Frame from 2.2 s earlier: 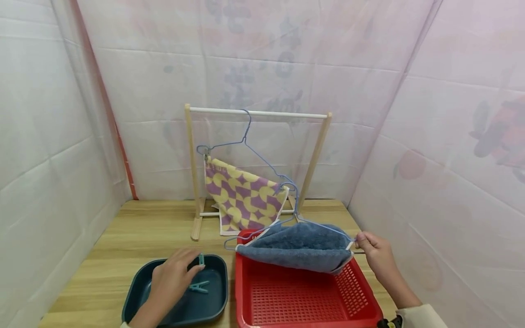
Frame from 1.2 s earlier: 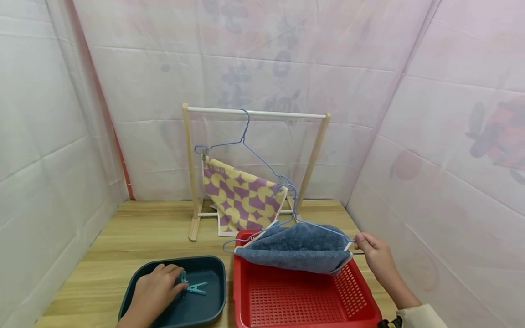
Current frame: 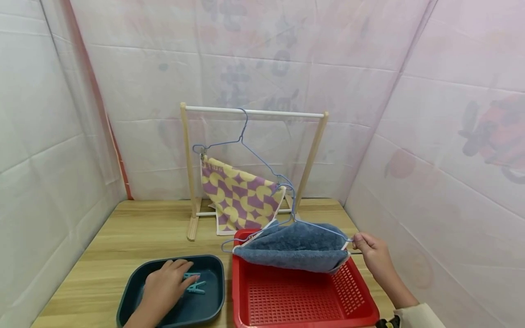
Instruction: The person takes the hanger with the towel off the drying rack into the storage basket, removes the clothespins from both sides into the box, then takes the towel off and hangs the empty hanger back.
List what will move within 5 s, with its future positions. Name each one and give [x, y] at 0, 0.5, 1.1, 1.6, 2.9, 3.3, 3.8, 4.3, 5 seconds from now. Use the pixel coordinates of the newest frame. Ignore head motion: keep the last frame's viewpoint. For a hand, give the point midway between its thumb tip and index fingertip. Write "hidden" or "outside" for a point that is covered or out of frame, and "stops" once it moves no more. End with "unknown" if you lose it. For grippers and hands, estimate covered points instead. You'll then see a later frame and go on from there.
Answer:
blue wire hanger: [293, 222] [294, 222] [293, 222] [293, 223] [294, 224] [295, 224] [295, 218] [296, 215] [299, 212]
left hand: [202, 276] [221, 269] [251, 261] [279, 261] [298, 264] [296, 263] [298, 269] [296, 302] [295, 270]

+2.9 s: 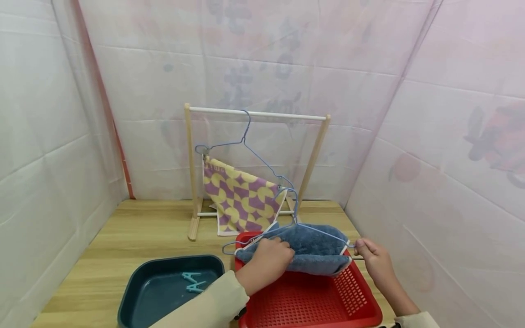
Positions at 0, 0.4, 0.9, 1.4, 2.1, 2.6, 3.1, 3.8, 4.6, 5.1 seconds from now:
blue towel with white trim: [299, 250] [299, 250] [298, 251] [295, 259] [298, 258] [299, 260] [299, 259] [297, 257] [295, 260] [293, 261]
blue wire hanger: [295, 225] [296, 225] [296, 219] [297, 216] stops
left hand: [298, 265] [297, 264] [298, 270] [296, 303] [295, 271] [305, 252] [305, 252] [307, 274] [302, 294] [302, 302]

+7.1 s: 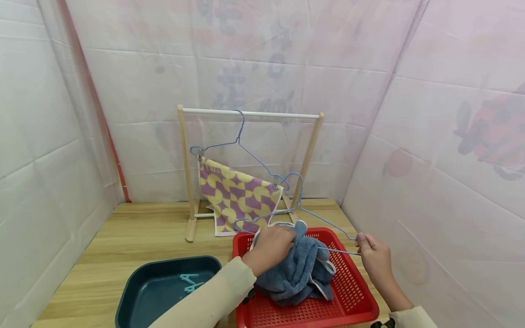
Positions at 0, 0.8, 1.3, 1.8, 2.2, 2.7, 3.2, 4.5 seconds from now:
blue wire hanger: [298, 211] [302, 210] [302, 206] [304, 204] [303, 203] [304, 204] [308, 204] [334, 200]
left hand: [302, 247] [298, 260] [295, 287] [296, 301] [297, 295] [293, 281] [271, 231] [219, 152]
right hand: [369, 243] [371, 243] [370, 242] [371, 240] [371, 239] [371, 239] [374, 242] [405, 242]

